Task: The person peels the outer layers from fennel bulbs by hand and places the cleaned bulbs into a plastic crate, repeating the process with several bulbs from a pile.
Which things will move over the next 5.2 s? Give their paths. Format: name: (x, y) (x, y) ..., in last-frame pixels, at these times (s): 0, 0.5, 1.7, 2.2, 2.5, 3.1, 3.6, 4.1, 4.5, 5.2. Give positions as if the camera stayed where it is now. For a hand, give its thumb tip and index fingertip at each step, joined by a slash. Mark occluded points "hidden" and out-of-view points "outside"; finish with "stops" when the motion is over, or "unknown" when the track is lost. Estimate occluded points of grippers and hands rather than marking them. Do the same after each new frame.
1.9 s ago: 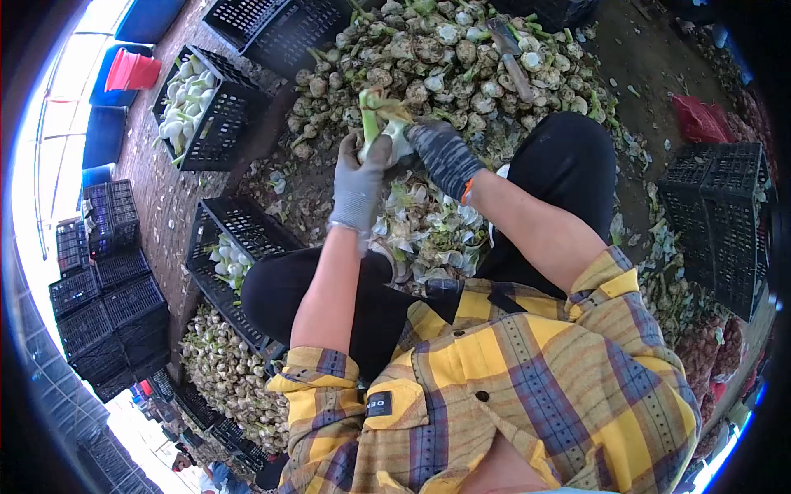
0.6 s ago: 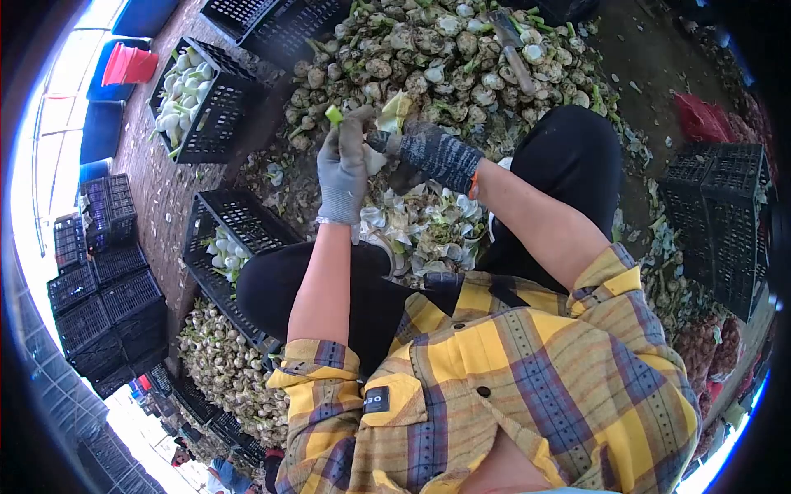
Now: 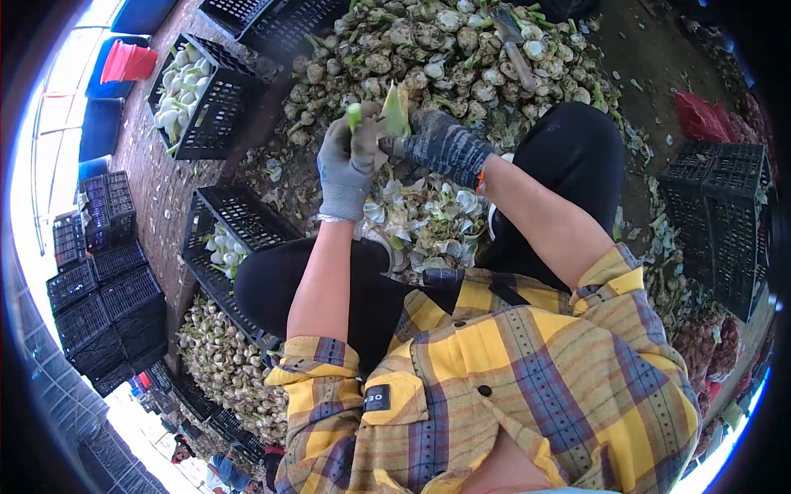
white bulb with green stalk: (372, 149) (378, 151) (351, 145) (369, 147) (362, 143) (360, 147) (330, 143) (358, 146) (356, 148) (348, 137)
left hand: (369, 123)/(370, 110) (380, 127)/(373, 111) (319, 114)/(342, 104) (346, 112)/(367, 110) (323, 111)/(350, 108) (324, 115)/(349, 107) (285, 130)/(312, 109) (315, 116)/(337, 106) (307, 126)/(337, 118) (323, 124)/(341, 118)
right hand: (387, 143)/(395, 139) (389, 141)/(391, 144) (379, 141)/(376, 142) (387, 140)/(379, 135) (386, 132)/(386, 134) (379, 145)/(385, 145) (386, 178)/(396, 173) (370, 141)/(372, 141) (373, 152)/(378, 144) (361, 135)/(377, 152)

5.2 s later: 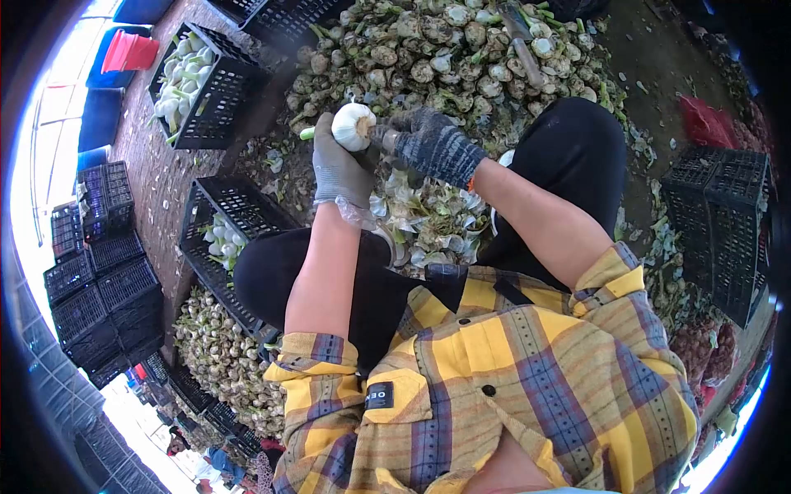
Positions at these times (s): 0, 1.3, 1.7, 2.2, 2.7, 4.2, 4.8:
white bulb with green stalk: (353, 127) (243, 292) hidden hidden hidden hidden hidden
white bulb with green stalk: hidden (339, 134) (339, 134) (326, 106) (308, 69) (352, 105) (351, 97)
left hand: (329, 113)/(348, 108) (220, 291)/(225, 283) (276, 111)/(269, 102) (346, 135)/(346, 122) (310, 61)/(309, 65) (324, 86)/(356, 87) (345, 83)/(363, 85)
right hand: (369, 124)/(384, 143) (447, 88)/(398, 116) (444, 11)/(400, 35) (423, 31)/(422, 55) (391, 93)/(389, 103) (371, 97)/(375, 88) (383, 87)/(385, 76)

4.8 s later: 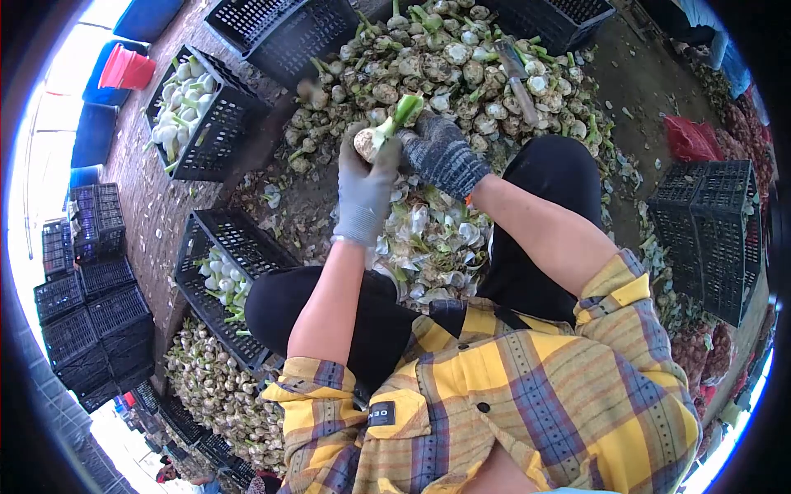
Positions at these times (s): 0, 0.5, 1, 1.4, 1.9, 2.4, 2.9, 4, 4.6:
white bulb with green stalk: (371, 144) (380, 145) (361, 151) (346, 153) (346, 172) (375, 176) (359, 162) (371, 165) (359, 161)
left hand: (370, 132)/(382, 132) (359, 130)/(375, 129) (348, 133)/(360, 130) (321, 140)/(337, 135) (308, 142)/(346, 145) (354, 142)/(375, 148) (333, 139)/(342, 131) (356, 134)/(362, 129) (328, 136)/(344, 134)
right hand: (400, 134)/(400, 122) (399, 134)/(393, 127) (402, 133)/(392, 132) (419, 110)/(402, 113) (379, 184)/(392, 181) (393, 168)/(386, 166) (413, 127)/(411, 129) (388, 157)/(380, 158) (391, 144)/(385, 152)

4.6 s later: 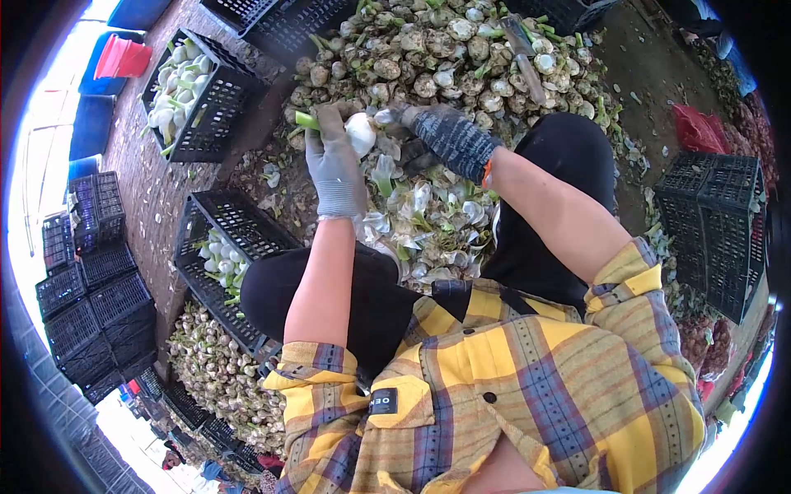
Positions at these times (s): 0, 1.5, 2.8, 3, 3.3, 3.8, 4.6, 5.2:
white bulb with green stalk: (358, 133) (353, 139) (340, 151) (312, 161) (213, 255) hidden hidden hidden
large white bulb with green stalk: hidden hidden hidden hidden hidden hidden (391, 128) (392, 158)
left hand: (325, 107)/(343, 107) (320, 117)/(340, 121) (309, 133)/(336, 122) (279, 146)/(305, 137) (195, 245)/(207, 241) (339, 124)/(327, 120) (381, 120)/(371, 119) (355, 104)/(357, 106)
right hand: (393, 116)/(386, 125) (382, 141)/(364, 101) (362, 174)/(364, 142) (391, 239)/(380, 221) (437, 211)/(429, 186) (439, 204)/(427, 188) (435, 169)/(432, 157) (395, 145)/(404, 133)

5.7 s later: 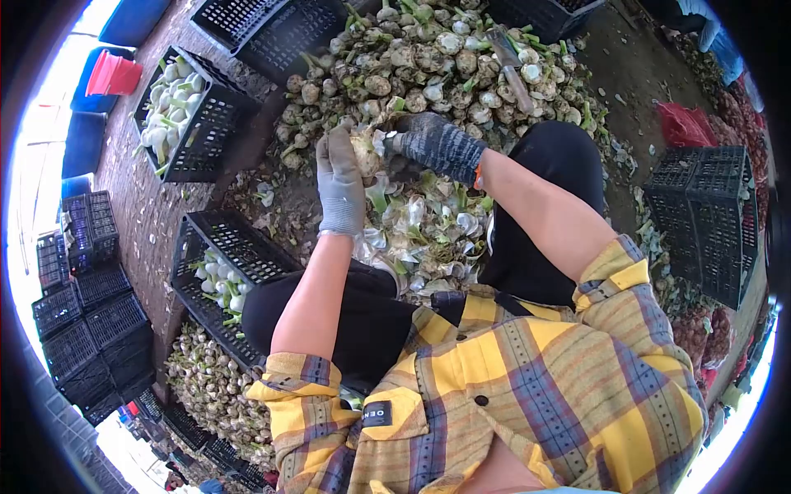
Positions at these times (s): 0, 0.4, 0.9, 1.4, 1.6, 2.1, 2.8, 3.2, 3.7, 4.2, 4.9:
large white bulb with green stalk: (365, 152) (333, 149) (338, 151) (354, 149) (359, 152) (360, 152) (371, 151) (368, 151) (354, 153) (327, 153) (369, 166)
left hand: (340, 131)/(348, 130) (337, 138)/(317, 126) (316, 128)/(316, 125) (327, 129)/(332, 123) (339, 131)/(336, 121) (326, 128)/(354, 131) (350, 128)/(366, 131) (365, 136)/(358, 131) (340, 130)/(349, 132) (296, 130)/(316, 130) (347, 133)/(366, 133)
right hand: (379, 139)/(382, 146) (387, 142)/(402, 144) (390, 141)/(376, 155) (368, 132)/(371, 139) (369, 133)/(376, 137) (381, 139)/(387, 138) (392, 127)/(384, 125) (396, 121)/(384, 125) (390, 122)/(380, 120) (386, 169)/(406, 156) (390, 152)/(389, 152)

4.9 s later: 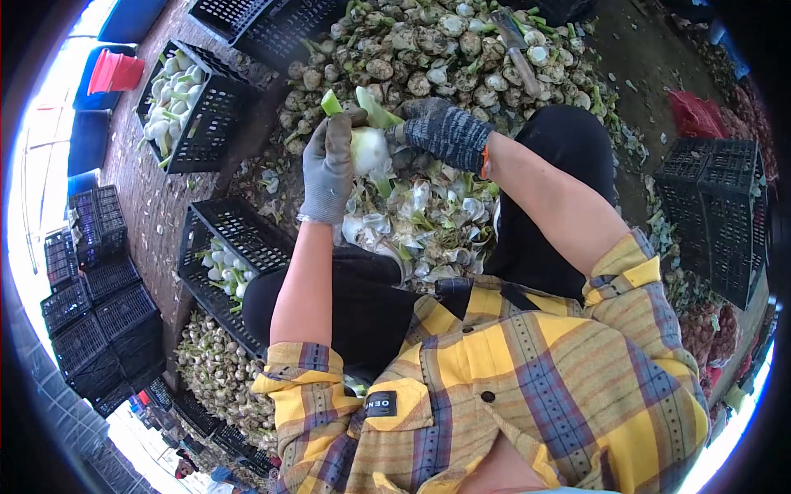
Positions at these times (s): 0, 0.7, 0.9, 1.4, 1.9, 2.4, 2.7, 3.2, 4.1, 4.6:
large white bulb with green stalk: (366, 151) (352, 140) (351, 149) (362, 151) (368, 145) (351, 145) (351, 146) (328, 149) (270, 173) hidden
left hand: (341, 117)/(362, 117) (318, 116)/(343, 110) (317, 117)/(349, 118) (334, 118)/(364, 124) (345, 117)/(356, 120) (330, 118)/(344, 111) (332, 118)/(345, 121) (302, 128)/(325, 122) (251, 161)/(268, 158) (194, 137)/(201, 145)
right hand: (387, 136)/(387, 136) (400, 113)/(414, 107) (370, 127)/(378, 126) (375, 137)/(372, 139) (385, 133)/(386, 123) (371, 122)/(367, 124) (386, 110)/(388, 109) (381, 143)/(371, 112) (409, 229)/(397, 206) (412, 212)/(403, 189)

